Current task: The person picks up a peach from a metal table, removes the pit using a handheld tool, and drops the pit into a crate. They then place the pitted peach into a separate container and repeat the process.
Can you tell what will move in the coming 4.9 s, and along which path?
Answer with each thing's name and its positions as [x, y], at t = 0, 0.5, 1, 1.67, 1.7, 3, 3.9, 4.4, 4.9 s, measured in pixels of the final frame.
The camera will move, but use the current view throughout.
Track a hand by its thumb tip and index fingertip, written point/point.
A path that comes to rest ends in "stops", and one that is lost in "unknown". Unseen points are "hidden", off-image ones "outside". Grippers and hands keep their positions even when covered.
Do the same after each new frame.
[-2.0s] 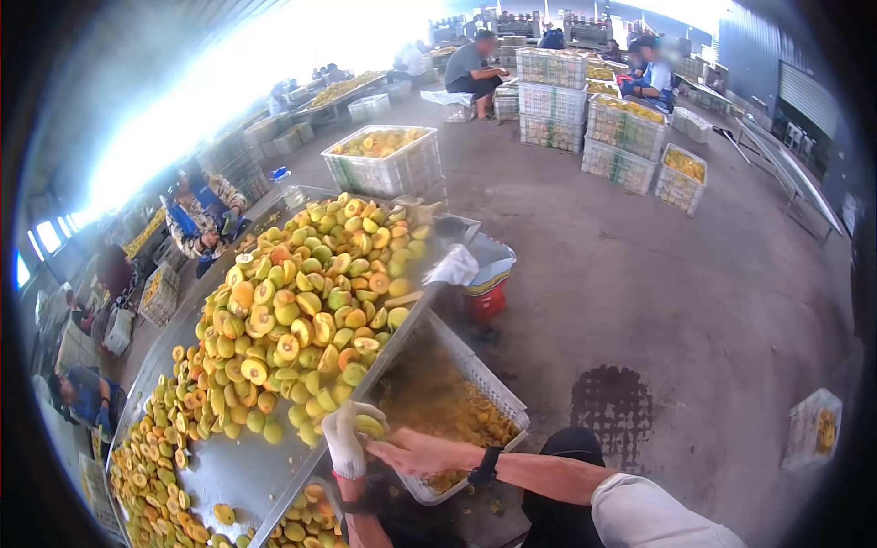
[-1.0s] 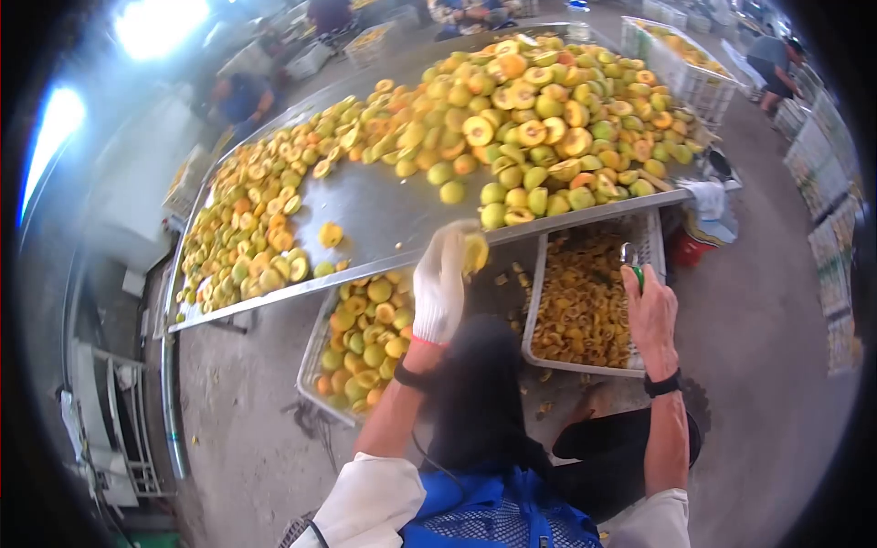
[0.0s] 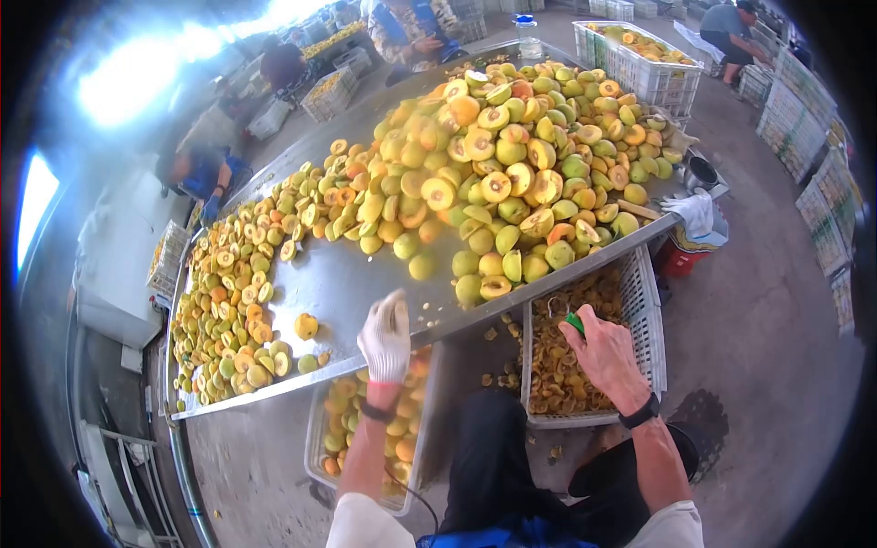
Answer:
green-handled pitting tool: [567, 316] [578, 309] [580, 310] [571, 323] [571, 324] [618, 313] [578, 310] [578, 299] [572, 316]
orange peach half: hidden hidden hidden [556, 318] [558, 319] [494, 345] hidden hidden hidden
yellow peach half: hidden hidden hidden hidden hidden hidden hidden [440, 191] [443, 217]
left hand: [400, 307]/[400, 296] [434, 236]/[427, 230] [456, 239]/[446, 225] [530, 290]/[565, 286] [534, 288]/[570, 283] [467, 324]/[502, 316] [400, 368]/[398, 359] [427, 194]/[424, 180] [453, 222]/[430, 210]
right hand: [565, 330]/[581, 323] [574, 317]/[592, 316] [578, 321]/[594, 323] [567, 341]/[584, 338] [567, 340]/[584, 338] [609, 335]/[609, 355] [572, 322]/[574, 328] [574, 307]/[588, 317] [570, 326]/[590, 334]

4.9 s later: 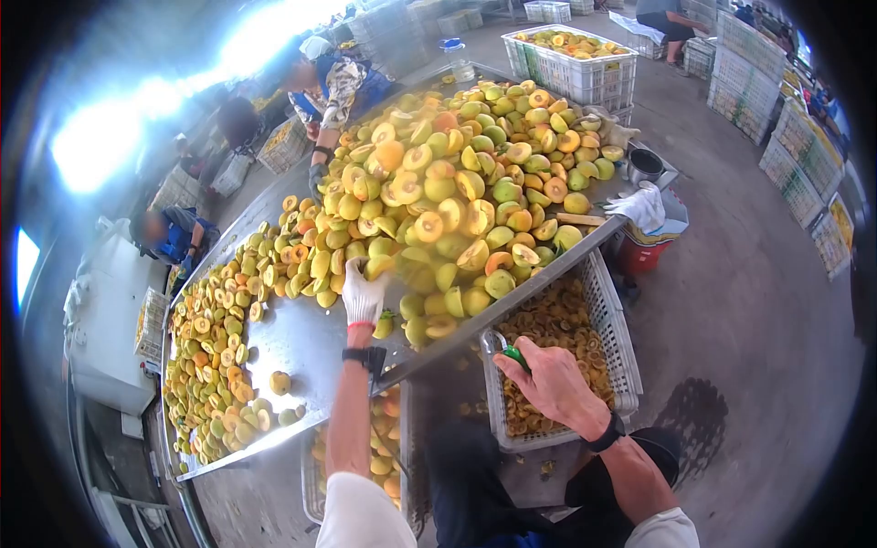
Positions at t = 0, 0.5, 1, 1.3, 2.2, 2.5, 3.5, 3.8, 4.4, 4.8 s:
green-handled pitting tool: [504, 349] [504, 357] [503, 363] [502, 386] [560, 361] [548, 363] [525, 362] [522, 356] [501, 356] [504, 357]
yellow peach half: [378, 267] [469, 344] [483, 347] [497, 371] [435, 339] [374, 438] hidden hidden hidden hidden
left hand: [389, 270]/[368, 261] [474, 352]/[478, 314] [443, 341]/[470, 314] [478, 348]/[503, 340] [376, 331]/[417, 308] [352, 429]/[368, 412] [288, 492]/[285, 492] [302, 490]/[295, 490] [312, 461]/[300, 451] [353, 307]/[340, 296]
right hand: [503, 360]/[527, 363] [498, 371]/[519, 373] [491, 375]/[486, 362] [483, 402]/[500, 409] [556, 367]/[578, 370] [540, 376]/[564, 381] [514, 368]/[534, 370] [515, 364]/[532, 364] [499, 367]/[521, 367] [499, 369]/[517, 359]

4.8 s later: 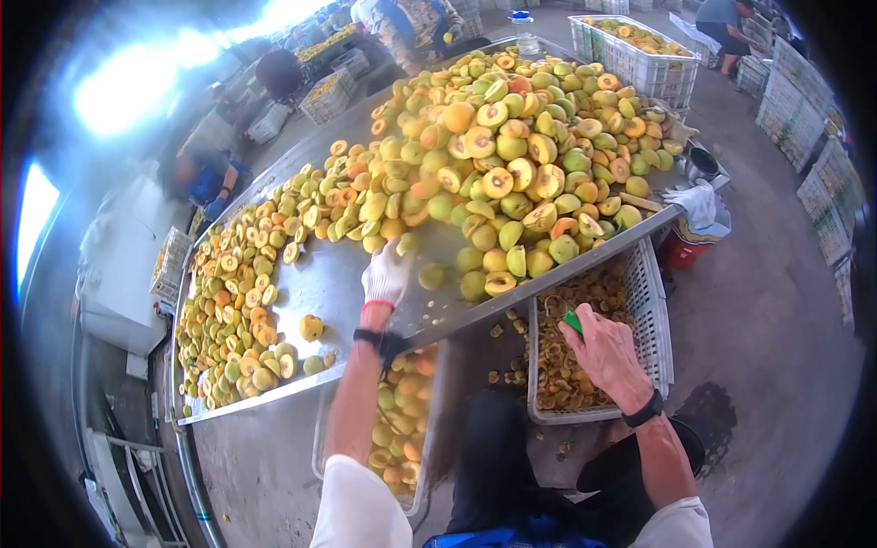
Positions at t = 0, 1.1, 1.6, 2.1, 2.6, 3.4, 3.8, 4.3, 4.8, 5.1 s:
green-handled pitting tool: [570, 319] [581, 298] [568, 329] [572, 329] [570, 340] [600, 329] [608, 317] [582, 310] [570, 299] [567, 307]
green peach half: [407, 245] [572, 286] [564, 305] [579, 304] [564, 305] [342, 414] hidden hidden hidden hidden
left hand: [408, 254]/[395, 241] [553, 263]/[575, 257] [532, 268]/[569, 277] [557, 264]/[597, 294] [543, 272]/[577, 279] [315, 403]/[334, 392] [345, 419]/[346, 418] [376, 405]/[364, 391] [386, 237]/[379, 227] [384, 215]/[371, 188]
right hand: [564, 331]/[582, 323] [581, 314]/[595, 317] [562, 338]/[552, 309] [562, 342]/[555, 343] [565, 346]/[583, 305] [588, 344]/[606, 345] [602, 325]/[619, 333] [579, 321]/[599, 324] [566, 309]/[586, 310] [564, 319]/[582, 315]

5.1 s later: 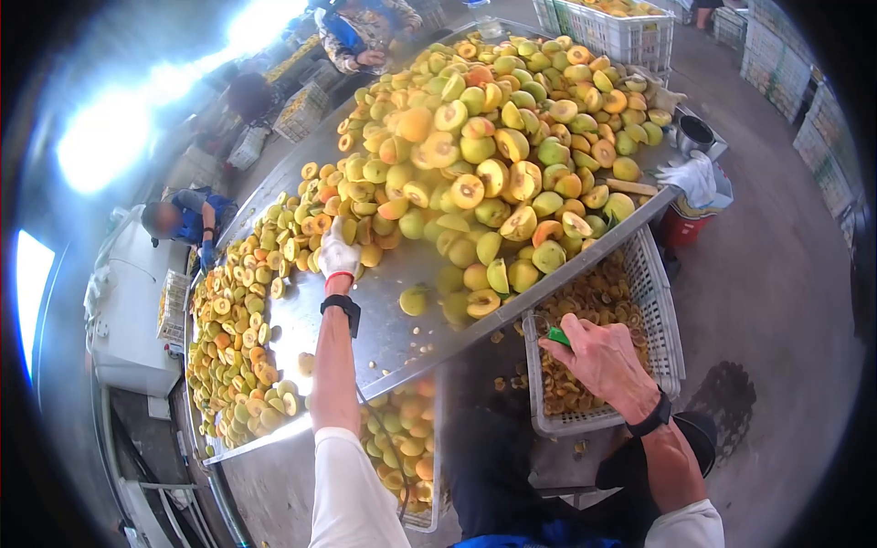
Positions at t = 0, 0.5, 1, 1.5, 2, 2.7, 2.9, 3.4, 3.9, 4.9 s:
green-handled pitting tool: [552, 333] [531, 353] [565, 349] [565, 361] [570, 378] [587, 366] [613, 353] [606, 354] [587, 318] [544, 361]
orange-yellow peach half: [345, 230] [414, 308] [548, 346] [559, 340] [576, 362] [591, 349] [548, 315] [412, 451] hidden hidden
left hand: [357, 242]/[339, 215] [402, 314]/[420, 294] [517, 331]/[551, 302] [521, 310]/[557, 306] [552, 336]/[584, 332] [548, 318]/[596, 305] [490, 305]/[547, 278] [376, 451]/[395, 416] [388, 498]/[375, 488] [334, 451]/[324, 438]
right hand: [550, 346]/[570, 339] [527, 368]/[557, 365] [556, 365]/[578, 358] [551, 379]/[561, 378] [562, 395]/[569, 407] [583, 383]/[593, 422] [611, 363]/[605, 401] [601, 365]/[601, 402] [585, 348]/[582, 355] [541, 374]/[563, 376]

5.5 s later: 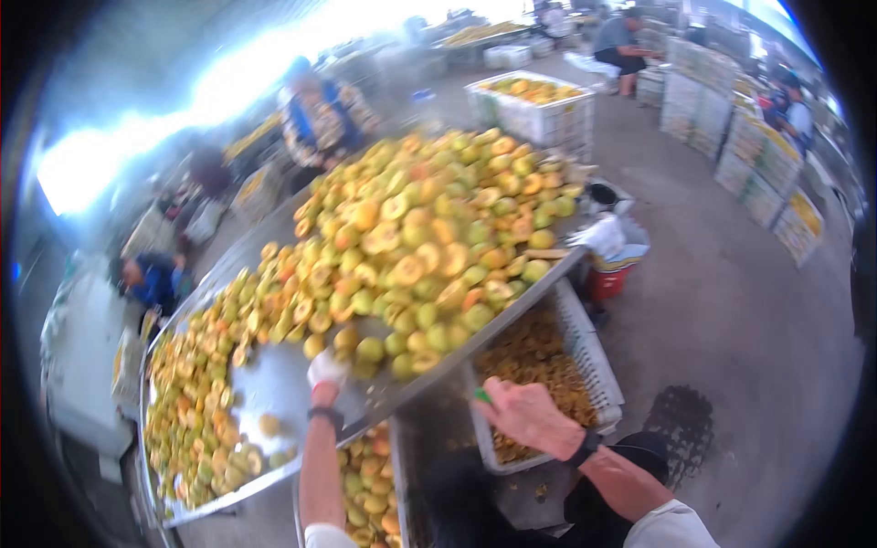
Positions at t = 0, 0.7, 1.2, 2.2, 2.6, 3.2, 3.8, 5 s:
green-handled pitting tool: [480, 395] [478, 395] [476, 389] [519, 370] [512, 361] [493, 361] [484, 361] [498, 380]
yellow-green peach half: [337, 359] [450, 398] [461, 379] [433, 390] hidden hidden hidden hidden
orange peach half: [347, 338] [347, 338] [347, 338] [347, 338] [347, 338] [347, 338] [337, 335] [488, 369]
left hand: [351, 357]/[338, 355] [422, 368]/[463, 365] [419, 354]/[470, 359] [389, 367]/[436, 353] [398, 481]/[399, 478] [327, 492]/[321, 484] [354, 341]/[347, 325] [457, 348]/[490, 338]
right hand: [477, 403]/[495, 395] [478, 409]/[493, 401] [476, 401]/[488, 393] [516, 381]/[523, 404] [510, 376]/[518, 399] [489, 374]/[504, 390] [481, 374]/[490, 373] [493, 390]/[501, 375]

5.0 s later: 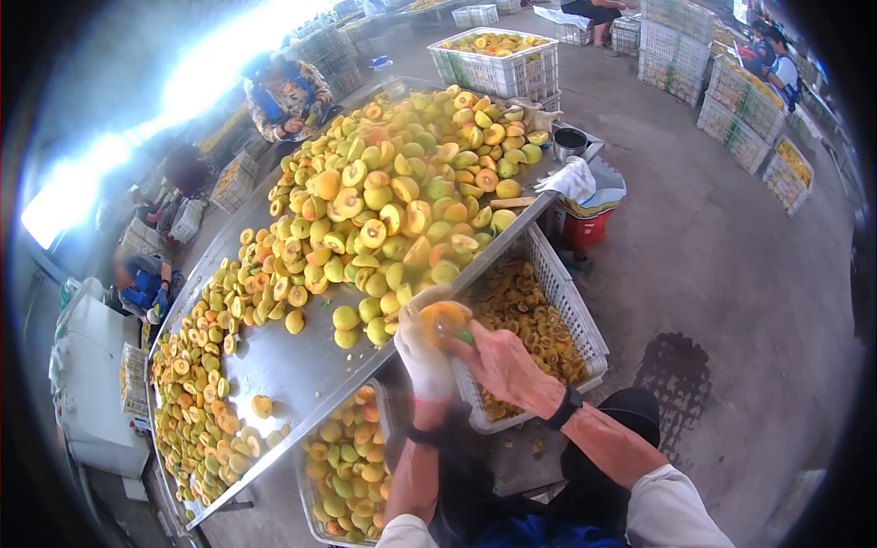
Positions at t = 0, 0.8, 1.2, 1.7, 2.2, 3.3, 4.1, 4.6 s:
green-handled pitting tool: [459, 334] [452, 347] [475, 337] [462, 346] [450, 346] [430, 359] [442, 344] [447, 372]
orange peach half: [444, 323] [403, 325] [362, 429] hidden hidden hidden hidden hidden
orange peach half: hidden hidden hidden hidden hidden [363, 335] [423, 335] [433, 361]
left hand: [405, 304]/[443, 291] [360, 309]/[399, 298] [325, 420]/[360, 411] [310, 486]/[305, 488] [319, 495]/[304, 488] [340, 334]/[357, 317] [386, 333]/[414, 308] [398, 339]/[436, 341]
right hand: [453, 346]/[463, 330] [458, 356]/[487, 393] [473, 353]/[494, 357] [458, 358]/[481, 360] [447, 359]/[467, 358] [439, 374]/[454, 365] [449, 359]/[453, 353] [440, 390]/[449, 397]

